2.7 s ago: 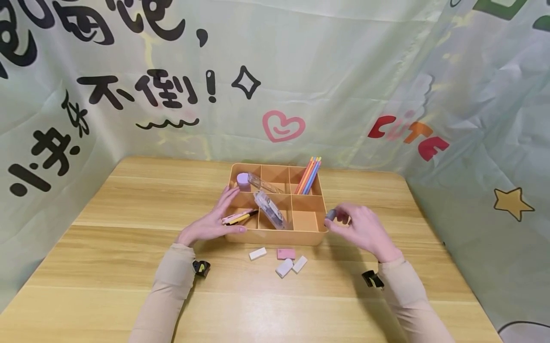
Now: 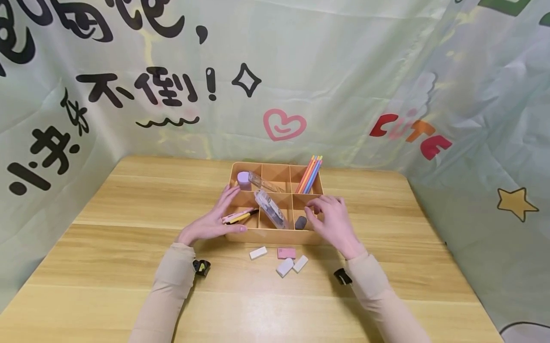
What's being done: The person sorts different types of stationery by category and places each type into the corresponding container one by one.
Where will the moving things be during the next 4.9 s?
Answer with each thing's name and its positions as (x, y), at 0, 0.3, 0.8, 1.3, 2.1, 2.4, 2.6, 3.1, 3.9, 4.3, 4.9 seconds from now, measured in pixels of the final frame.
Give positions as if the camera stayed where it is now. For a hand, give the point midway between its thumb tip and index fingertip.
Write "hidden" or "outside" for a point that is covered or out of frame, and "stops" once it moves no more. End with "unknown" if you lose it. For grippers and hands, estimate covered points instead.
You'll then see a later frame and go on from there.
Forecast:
small white eraser: (300, 264) (300, 264) (300, 264) (299, 264) (299, 264) (299, 264) (299, 264) (303, 264) (319, 249) (324, 224) (314, 216)
right hand: (311, 210) (316, 224) (311, 258) (306, 268) (303, 270) (303, 271) (304, 271) (307, 272) (322, 256) (328, 231) (317, 219)

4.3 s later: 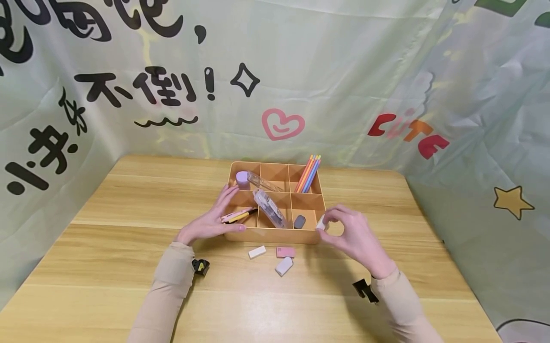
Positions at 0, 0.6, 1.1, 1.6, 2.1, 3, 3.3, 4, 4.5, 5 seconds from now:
small white eraser: (322, 223) (313, 215) hidden hidden hidden (308, 224) stops
right hand: (326, 230) (315, 218) (314, 223) (315, 224) (314, 224) (326, 197) stops

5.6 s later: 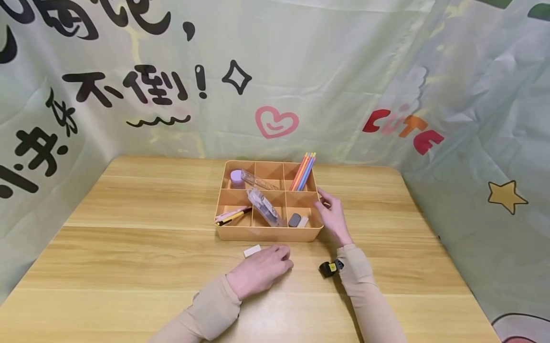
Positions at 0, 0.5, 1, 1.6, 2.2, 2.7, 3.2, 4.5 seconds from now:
thick white eraser: hidden hidden hidden (292, 230) (306, 211) (301, 213) stops
left hand: (291, 270) (290, 269) (298, 267) (297, 233) (311, 211) (313, 210) (310, 212) (290, 257)

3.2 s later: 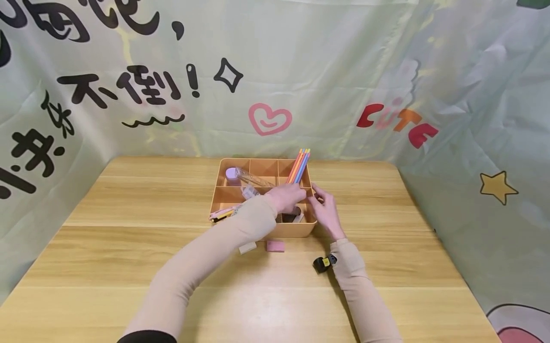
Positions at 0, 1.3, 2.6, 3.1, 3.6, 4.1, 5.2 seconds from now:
pink eraser: (275, 246) hidden (279, 248) (279, 249) (280, 251) (289, 224) (298, 217)
left hand: (304, 208) (284, 252) (284, 251) (286, 249) (292, 247) (295, 224) (304, 213)

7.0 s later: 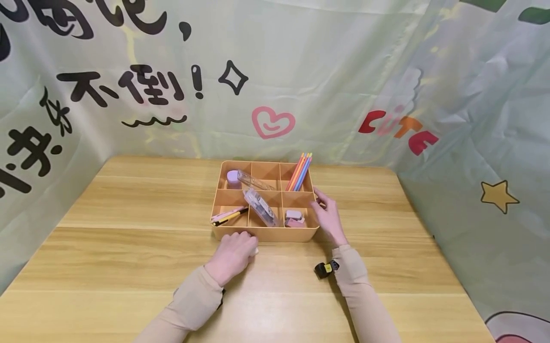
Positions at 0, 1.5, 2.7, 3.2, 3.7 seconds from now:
slim white eraser: (255, 251) (282, 226) (302, 218) (300, 221) (292, 223)
left hand: (253, 254) (286, 228) (305, 221) (304, 222) (270, 207)

